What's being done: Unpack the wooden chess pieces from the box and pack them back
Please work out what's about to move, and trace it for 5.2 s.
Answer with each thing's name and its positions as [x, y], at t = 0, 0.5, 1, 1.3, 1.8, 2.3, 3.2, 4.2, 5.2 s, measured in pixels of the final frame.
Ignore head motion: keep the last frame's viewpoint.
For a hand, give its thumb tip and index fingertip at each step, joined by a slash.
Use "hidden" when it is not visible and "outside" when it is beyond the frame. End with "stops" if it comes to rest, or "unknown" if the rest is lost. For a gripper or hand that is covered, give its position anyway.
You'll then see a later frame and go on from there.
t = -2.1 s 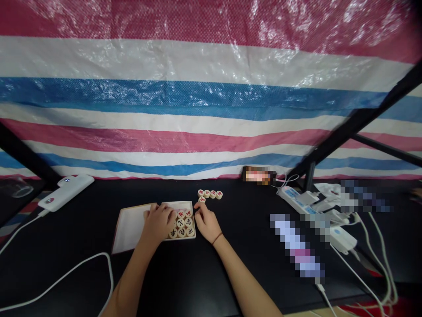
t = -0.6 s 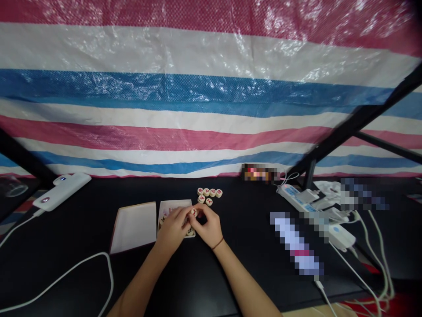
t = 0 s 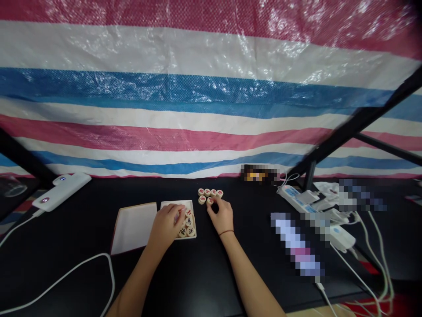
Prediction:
round wooden chess piece: hidden hidden hidden hidden [193, 209] [216, 202] hidden hidden hidden
round wooden chess piece: hidden hidden hidden hidden hidden [179, 203] [215, 201] stops
left hand: [182, 210]/[185, 209] [181, 210]/[183, 208] [180, 212]/[180, 216] [181, 210]/[182, 210] [188, 208]/[189, 207] [183, 207]/[180, 198] [188, 214]/[188, 199] [171, 206]/[175, 207] [193, 209]/[193, 205]
right hand: [210, 203]/[210, 200] [210, 201]/[210, 201] [190, 213]/[186, 212] [192, 214]/[191, 206] [196, 214]/[195, 208] [217, 204]/[218, 204] [217, 204]/[216, 201] [201, 206]/[195, 203] [193, 216]/[189, 207]

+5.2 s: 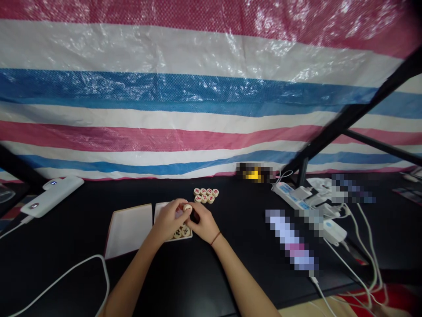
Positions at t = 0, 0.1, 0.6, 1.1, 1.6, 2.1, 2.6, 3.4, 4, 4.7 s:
round wooden chess piece: [187, 208] [190, 212] [227, 197] [222, 200] [217, 203] hidden hidden hidden hidden hidden
round wooden chess piece: hidden hidden [180, 204] [182, 207] [223, 200] [218, 201] stops
left hand: [188, 209]/[188, 205] [190, 211]/[191, 209] [183, 205]/[179, 202] [186, 209]/[184, 204] [183, 207]/[185, 205] [182, 208]/[185, 207] [177, 206]/[181, 206] [164, 215]/[166, 218] [166, 218]/[170, 220] [169, 227]/[174, 222]
right hand: [189, 216]/[184, 207] [188, 218]/[184, 211] [224, 200]/[225, 193] [209, 207]/[208, 200] [221, 203]/[222, 200] [219, 205]/[218, 202] [218, 203]/[218, 198] [191, 209]/[193, 223] [192, 210]/[194, 223] [195, 210]/[195, 221]

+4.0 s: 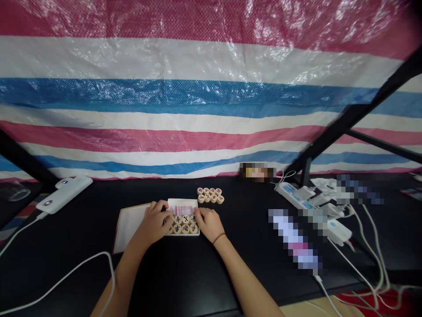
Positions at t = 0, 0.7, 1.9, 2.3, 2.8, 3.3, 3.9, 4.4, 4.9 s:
round wooden chess piece: hidden hidden [177, 207] [185, 211] [206, 205] [202, 205] stops
left hand: [171, 216]/[174, 218] [174, 224]/[178, 220] [181, 209]/[179, 206] [184, 216]/[186, 208] [191, 228]/[190, 209] [189, 232]/[193, 215] [188, 236]/[191, 209] [172, 213]/[171, 219] [170, 216]/[171, 219]
right hand: [196, 209]/[197, 221] [198, 208]/[198, 220] [203, 210]/[204, 211] [193, 215]/[195, 211] [206, 209]/[205, 205] [204, 210]/[203, 208] [203, 207]/[204, 203] [180, 235]/[188, 211] [180, 234]/[188, 210]

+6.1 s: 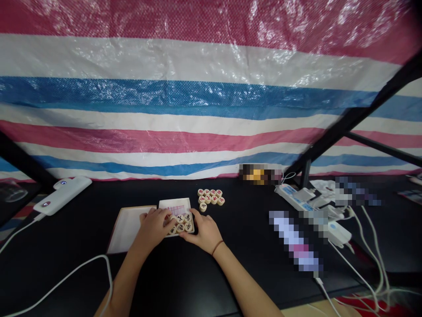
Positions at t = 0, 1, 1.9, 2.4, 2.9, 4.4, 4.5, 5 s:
round wooden chess piece: hidden [175, 208] [204, 212] [210, 209] stops
left hand: [173, 219]/[170, 220] [180, 210]/[178, 207] [195, 225]/[198, 213] [191, 234]/[191, 214] [189, 234]/[192, 214] [180, 217]/[178, 220] [180, 216]/[178, 219] [193, 217]/[192, 217]
right hand: [181, 234]/[189, 211] [216, 210]/[215, 204] [204, 216]/[204, 211] [211, 213]/[212, 210] [211, 210]/[212, 209] [187, 235]/[188, 213] [187, 235]/[188, 212] [193, 222]/[192, 215]

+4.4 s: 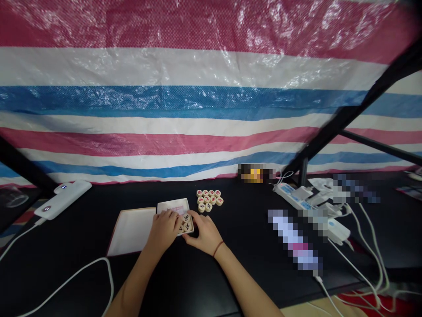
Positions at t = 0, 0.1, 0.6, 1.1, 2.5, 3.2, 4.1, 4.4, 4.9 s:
round wooden chess piece: hidden hidden [192, 218] [217, 210] hidden hidden hidden hidden hidden
round wooden chess piece: hidden hidden hidden [177, 210] [215, 210] [214, 209] stops
left hand: [179, 218]/[178, 221] [179, 217]/[177, 221] [191, 218]/[191, 218] [181, 211]/[178, 207] [188, 220]/[194, 217] [188, 221]/[192, 214] [193, 231]/[191, 213] [186, 220]/[187, 219] [188, 220]/[187, 221]
right hand: [186, 236]/[186, 213] [186, 236]/[186, 213] [191, 223]/[191, 216] [217, 212]/[217, 207] [218, 211]/[215, 209] [216, 213]/[214, 210] [204, 219]/[202, 214] [190, 237]/[191, 217] [190, 236]/[190, 217]

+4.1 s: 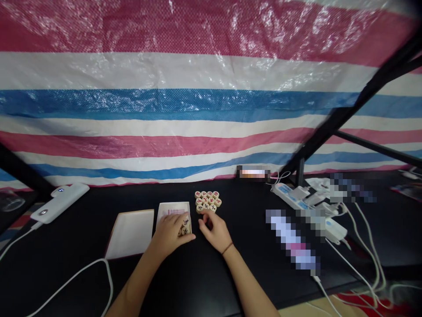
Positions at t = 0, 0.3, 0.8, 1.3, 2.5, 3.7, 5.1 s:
round wooden chess piece: hidden hidden hidden [196, 224] [220, 211] stops
left hand: [192, 233]/[190, 215] [185, 222]/[185, 221] [187, 222]/[186, 223] [195, 225]/[195, 222] [182, 233]/[181, 221] [170, 224]/[171, 224] [171, 240]/[169, 227]
right hand: [202, 221]/[200, 216] [188, 239]/[189, 219] [189, 238]/[188, 219] [193, 227]/[191, 219] [219, 213]/[220, 210] [191, 230]/[191, 221] [205, 223]/[203, 218]

